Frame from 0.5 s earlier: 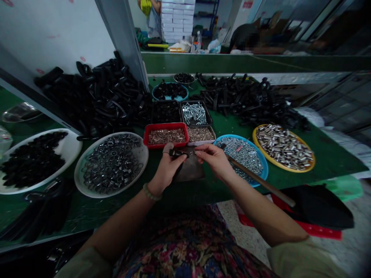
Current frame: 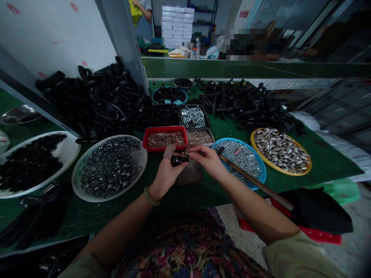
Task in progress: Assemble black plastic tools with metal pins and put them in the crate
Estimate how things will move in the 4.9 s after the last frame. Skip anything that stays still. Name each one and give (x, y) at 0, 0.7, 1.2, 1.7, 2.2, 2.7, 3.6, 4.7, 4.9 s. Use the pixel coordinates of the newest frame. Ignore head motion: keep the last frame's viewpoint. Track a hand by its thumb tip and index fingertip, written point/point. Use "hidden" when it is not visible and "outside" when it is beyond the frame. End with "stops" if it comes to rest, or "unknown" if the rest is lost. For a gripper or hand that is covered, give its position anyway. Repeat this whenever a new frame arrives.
black plastic hand-grip handle with adjuster: (178, 161) (188, 151) (171, 155) (182, 163) (183, 168) (181, 167) (178, 171) (183, 171) (183, 173)
silver metal spring: (185, 154) (194, 149) (173, 145) (183, 153) (185, 164) (182, 165) (188, 166) stops
curved black plastic lever handle: hidden hidden hidden (213, 168) (216, 192) (194, 182) (185, 159) (186, 159) (188, 161)
left hand: (186, 162)/(178, 144) (196, 157)/(198, 155) (175, 149)/(174, 147) (187, 156)/(188, 156) (187, 170)/(186, 169) (185, 169)/(187, 162) (172, 136)/(175, 135) (178, 162)/(183, 152) (181, 162)/(188, 156)
right hand: (189, 155)/(188, 153) (200, 139)/(194, 137) (237, 116)/(233, 117) (205, 141)/(204, 153) (188, 158)/(190, 169) (192, 150)/(184, 163) (194, 156)/(192, 157) (192, 164)/(191, 165) (212, 162)/(214, 154)

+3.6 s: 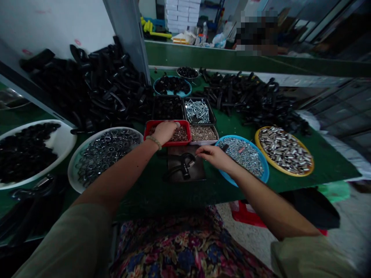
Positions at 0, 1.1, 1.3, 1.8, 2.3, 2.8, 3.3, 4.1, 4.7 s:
wooden-handled hammer: (246, 171) (246, 171) (246, 171) (218, 167) (210, 162) (232, 166) stops
black plastic hand-grip handle with adjuster: (180, 168) (185, 168) (186, 171) (185, 171) (185, 169) (183, 161) (180, 164) stops
silver metal spring: (191, 164) (191, 164) (192, 165) (191, 164) (192, 162) (190, 152) (188, 155) stops
curved black plastic lever handle: (188, 157) (189, 156) (192, 159) (187, 158) (185, 157) (192, 172) stops
left hand: (175, 131)/(178, 130) (181, 159)/(186, 149) (185, 160)/(192, 153) (179, 172)/(185, 161) (179, 172)/(184, 158) (183, 162)/(185, 165) (201, 129)/(200, 132) (202, 129)/(202, 130) (195, 140)/(195, 141)
right hand: (198, 154)/(196, 154) (195, 161)/(194, 162) (216, 160)/(218, 152) (214, 167)/(209, 157) (208, 165)/(204, 157) (211, 141)/(210, 138) (208, 131)/(206, 130) (193, 150)/(193, 151) (192, 154)/(189, 154)

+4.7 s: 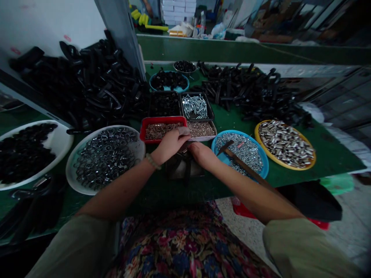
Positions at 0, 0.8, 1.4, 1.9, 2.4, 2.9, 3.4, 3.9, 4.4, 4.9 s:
wooden-handled hammer: (248, 169) (239, 163) (198, 152) (193, 162) (229, 157) (227, 163) (229, 166) (229, 168) (210, 178) (208, 186)
black plastic hand-grip handle with adjuster: (177, 162) (181, 158) (182, 156) (178, 162) (178, 162) (178, 162) (183, 157) (183, 158) (177, 164) (175, 167)
curved black plastic lever handle: (188, 168) (189, 165) (190, 165) (190, 168) (190, 168) (190, 168) (190, 167) (191, 168) (189, 168) (183, 175)
left hand: (192, 136)/(192, 137) (183, 164)/(183, 158) (181, 168)/(184, 158) (176, 134)/(177, 129) (199, 127)/(200, 129) (200, 123)/(204, 120) (187, 156)/(189, 156) (186, 160)/(187, 158) (176, 175)/(178, 162) (135, 171)/(139, 159)
right hand: (190, 150)/(187, 151) (238, 166)/(238, 161) (209, 159)/(204, 149) (206, 165)/(202, 155) (227, 162)/(222, 154) (223, 165)/(219, 156) (220, 165)/(216, 157) (219, 166)/(215, 158) (210, 173)/(205, 160) unknown

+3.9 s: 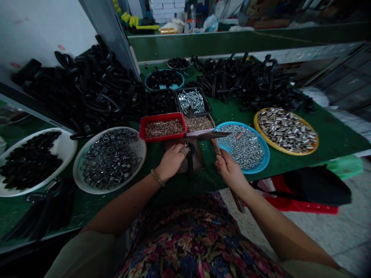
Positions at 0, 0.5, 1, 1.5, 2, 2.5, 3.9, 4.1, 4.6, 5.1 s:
wooden-handled hammer: (219, 153) (214, 158) (233, 162) (253, 166) stops
black plastic hand-grip handle with adjuster: (183, 153) (177, 159) (175, 162) (175, 162) (184, 165) (184, 171) (21, 217) outside hidden hidden
curved black plastic lever handle: (191, 162) (189, 162) (182, 168) (182, 163) (195, 168) (195, 170) (40, 215) (17, 216) hidden hidden
silver bolt: hidden hidden hidden hidden hidden hidden hidden (190, 103) (195, 140) (183, 146)
left hand: (186, 155)/(186, 153) (177, 170)/(178, 157) (136, 169)/(139, 157) (47, 146)/(47, 147) (50, 139)/(53, 139) (169, 161)/(168, 158) (22, 210)/(21, 205) (78, 140)/(79, 135) (153, 105)/(155, 101) (181, 149)/(180, 137)
right hand: (217, 157)/(213, 150) (208, 164)/(203, 152) unknown

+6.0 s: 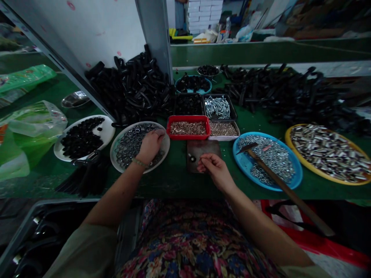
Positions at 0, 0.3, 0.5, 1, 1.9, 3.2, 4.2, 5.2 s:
silver bolt: hidden hidden hidden (207, 159) (262, 169) (222, 152) (218, 164) (214, 165)
small black plastic knob: (192, 159) (198, 161) (202, 163) (215, 167) (274, 180) (229, 158) (224, 169) (222, 169)
left hand: (165, 139)/(168, 137) (160, 136)/(160, 135) (158, 136)/(159, 136) (210, 163)/(206, 151) (257, 163)/(258, 161) (148, 111)/(148, 104) (217, 157)/(209, 150) (217, 168)/(210, 156)
right hand: (202, 159)/(201, 159) (184, 164)/(182, 156) (184, 161)/(180, 161) (215, 172)/(209, 163) (274, 182)/(270, 175) (230, 160)/(228, 155) (224, 172)/(220, 166) (223, 171)/(219, 164)

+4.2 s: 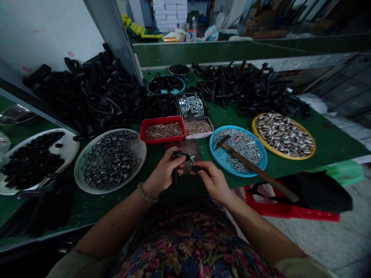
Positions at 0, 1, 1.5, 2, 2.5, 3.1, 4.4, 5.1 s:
wooden-handled hammer: (255, 169) (255, 169) (255, 169) (255, 169) (255, 169) (255, 169) (227, 152) (223, 151)
small black plastic knob: (197, 168) (194, 170) (183, 163) hidden hidden hidden hidden hidden
black plastic hand-grip handle with adjuster: (179, 158) (180, 164) (175, 160) (184, 161) (184, 158) (183, 158) (187, 160) (186, 160)
left hand: (188, 158)/(181, 151) (190, 169)/(184, 157) (184, 170)/(176, 145) (184, 166)/(189, 152) (183, 165)/(182, 148) (184, 164)/(182, 148) (185, 163)/(189, 152) (186, 163)/(190, 152)
right hand: (198, 171)/(194, 165) (194, 171)/(193, 164) (185, 165)/(189, 162) (172, 127)/(172, 128) (189, 145)/(188, 146) (187, 152)/(188, 152) (228, 154)/(228, 145) (220, 154)/(219, 143)

